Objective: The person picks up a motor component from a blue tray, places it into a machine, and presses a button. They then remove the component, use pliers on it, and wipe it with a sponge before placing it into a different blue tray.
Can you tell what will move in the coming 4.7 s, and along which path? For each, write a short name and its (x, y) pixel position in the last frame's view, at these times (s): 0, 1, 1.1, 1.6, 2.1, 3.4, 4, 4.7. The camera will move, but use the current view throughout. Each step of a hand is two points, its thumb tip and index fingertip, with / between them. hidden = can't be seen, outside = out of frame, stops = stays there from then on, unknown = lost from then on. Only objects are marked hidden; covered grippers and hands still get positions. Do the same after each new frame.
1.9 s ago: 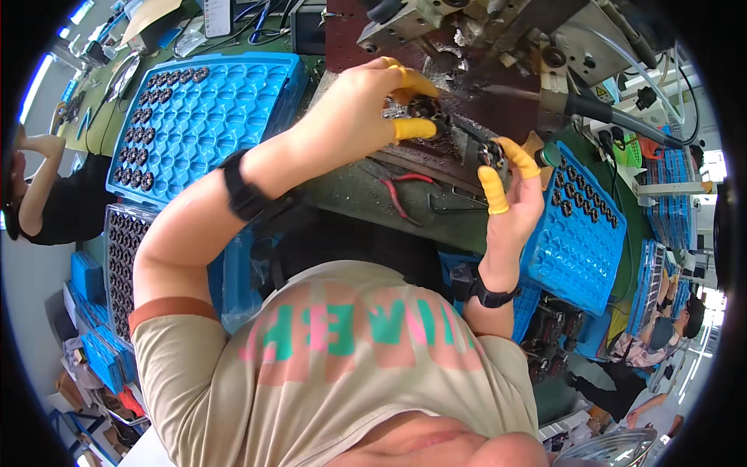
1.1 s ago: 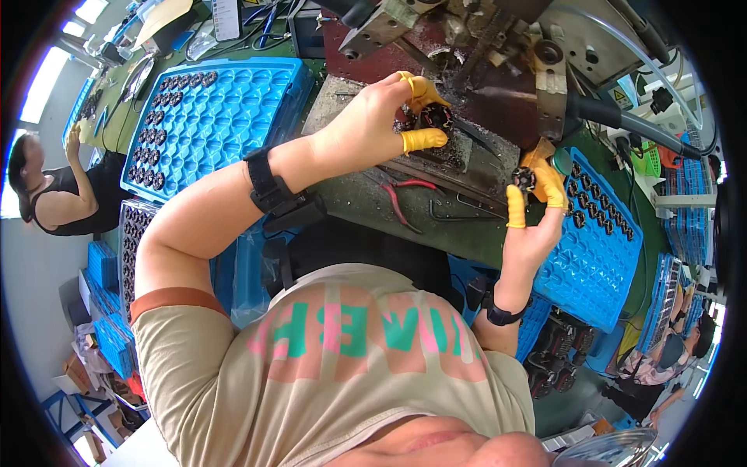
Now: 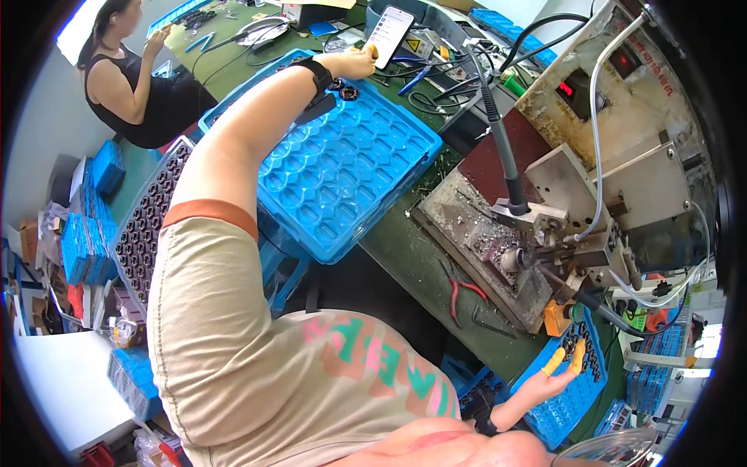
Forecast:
round black motor component: (570, 348) (567, 371) (568, 368) stops
round black motor component: (524, 258) (524, 258) (524, 258) (524, 258) (524, 258) (543, 302) (557, 315) (559, 334)
round black motor component: (349, 92) (349, 92) (349, 92) (341, 77) (334, 65) (527, 254) (521, 251) (525, 256)
left hand: (370, 68)/(373, 59) (369, 54)/(371, 47) (359, 44)/(362, 32) (349, 101)/(341, 86) (326, 71)/(330, 59) (518, 270)/(531, 236) (518, 273)/(527, 232) (292, 96)/(300, 84)
right hand: (564, 351)/(583, 348) (562, 374)/(579, 372) (563, 371)/(579, 369) (559, 361)/(578, 361) (564, 368)/(575, 362) (527, 306)/(550, 295) (545, 315)/(567, 314) (546, 342)/(566, 326)

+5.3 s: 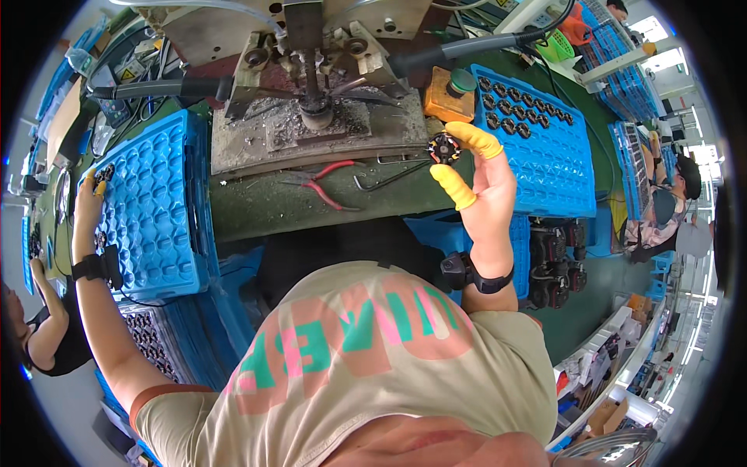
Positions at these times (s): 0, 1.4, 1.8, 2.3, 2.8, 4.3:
round black motor component: (444, 148) (539, 133) stops
round black motor component: (315, 104) (315, 104) (315, 104) (315, 104) (402, 86) (498, 272)
round black motor component: (102, 176) (80, 195) (209, 210) (263, 192) (264, 198) (281, 188)
left hand: (101, 184)/(95, 170) (85, 217)/(73, 194) (245, 219)/(219, 188) (291, 204)/(268, 177) (288, 207)/(266, 181) (256, 191)/(241, 169)
right hand: (428, 172)/(450, 131) (536, 140)/(547, 119) (394, 174)/(402, 148) (396, 158)/(412, 127) (394, 104)/(415, 72) (499, 276)/(503, 269)

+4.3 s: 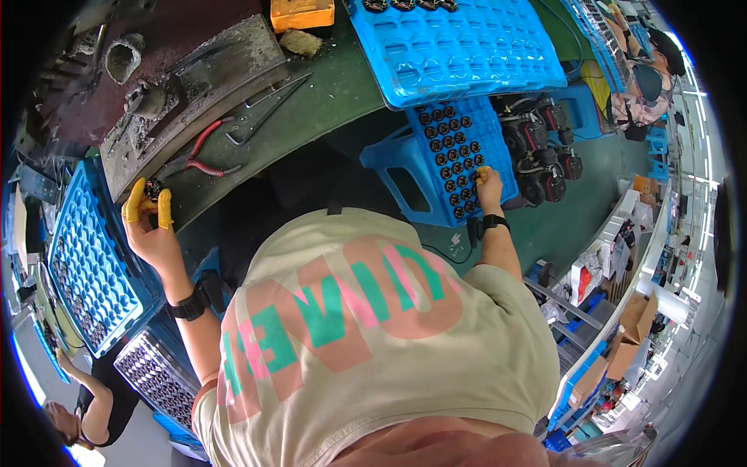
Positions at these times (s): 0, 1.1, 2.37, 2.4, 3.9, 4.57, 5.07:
round black motor component: (153, 189) (163, 195) (164, 194) (165, 194) (166, 200) stops
long dark metal tweezers: (204, 50) (204, 50) (258, 33) (260, 31) (109, 67) (102, 74) (95, 118)
left hand: (164, 195)/(142, 183) (181, 197)/(152, 187) (182, 198)/(154, 184) (182, 198)/(155, 184) (184, 203)/(152, 190) stops
right hand: (480, 180)/(482, 171) (299, 112)/(282, 105) (274, 19)/(270, 8) (277, 19)/(272, 7) (119, 71)/(115, 50) (114, 74)/(106, 61) (117, 100)/(104, 87)

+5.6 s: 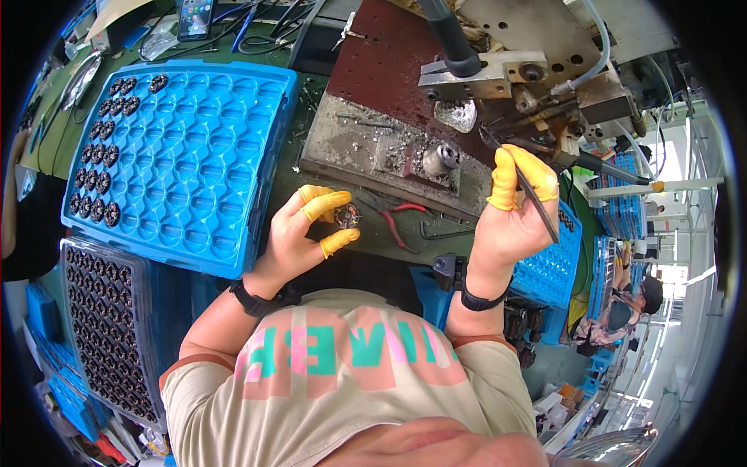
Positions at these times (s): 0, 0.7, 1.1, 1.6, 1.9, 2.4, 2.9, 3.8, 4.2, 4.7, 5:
long dark metal tweezers: (524, 187) (511, 182) (462, 179) (469, 198) (469, 185) (491, 158) (499, 131) (497, 178) (492, 160) (489, 172) (507, 165)
right hand: (500, 155)/(513, 151) (487, 152)/(502, 147) (458, 147)/(471, 135) (431, 196)/(444, 175) (490, 219)/(480, 170) (490, 169)/(494, 157) (495, 151)/(499, 140) (499, 195)/(506, 179) (488, 183)/(498, 166) (484, 194)/(496, 178) (513, 184)/(520, 165)

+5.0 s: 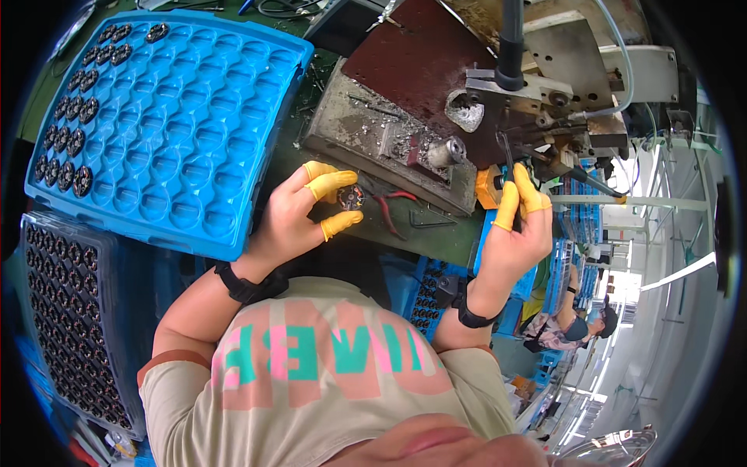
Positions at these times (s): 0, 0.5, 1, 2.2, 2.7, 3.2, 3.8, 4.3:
round black motor component: (350, 197) (343, 197) (335, 188) (342, 189) (347, 196) (348, 198) (349, 199) (342, 197)
long dark metal tweezers: (510, 167) (512, 203) (466, 178) stops
worn yellow-brown sponge: hidden hidden hidden (521, 206) (514, 144) (515, 143) (523, 155) (460, 164)
left hand: (357, 219)/(357, 179) (349, 217)/(345, 180) (341, 206)/(337, 170) (348, 206)/(347, 171) (355, 216)/(351, 177) unknown
right hand: (510, 184)/(520, 168) (504, 204)/(518, 195) (477, 199)/(486, 191) (516, 213)/(528, 206) (509, 150)/(523, 146) (521, 152)/(533, 146) (529, 166)/(541, 159) (463, 185)/(475, 170)

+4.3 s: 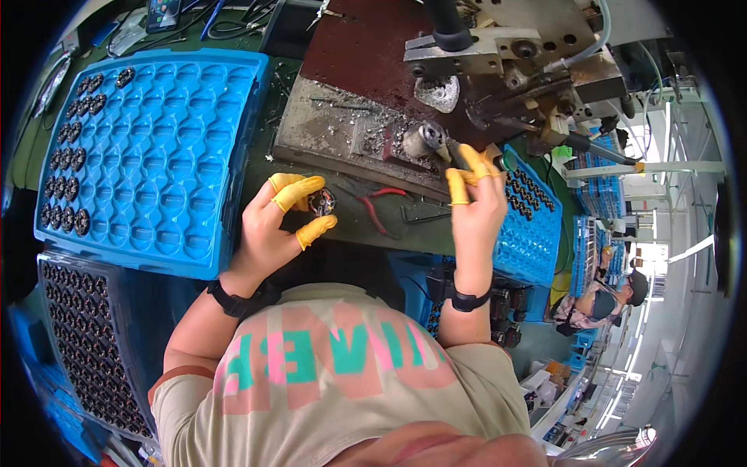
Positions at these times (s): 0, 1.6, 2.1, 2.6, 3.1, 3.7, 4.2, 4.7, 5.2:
worn yellow-brown sponge: (445, 149) (445, 152) (445, 152) (445, 152) (445, 152) (444, 145) (516, 148) (507, 141) (492, 136)
red-handled pliers: (368, 197) (501, 174) (496, 166) (490, 158) (447, 203) (351, 200) stops
right hand: (455, 172)/(466, 153) (504, 199)/(498, 166) (487, 188)/(494, 160) (471, 159)/(484, 142) (431, 211)/(447, 184) (447, 171)/(452, 157) (504, 168)/(523, 158) (504, 155)/(515, 144) (493, 150)/(507, 141)

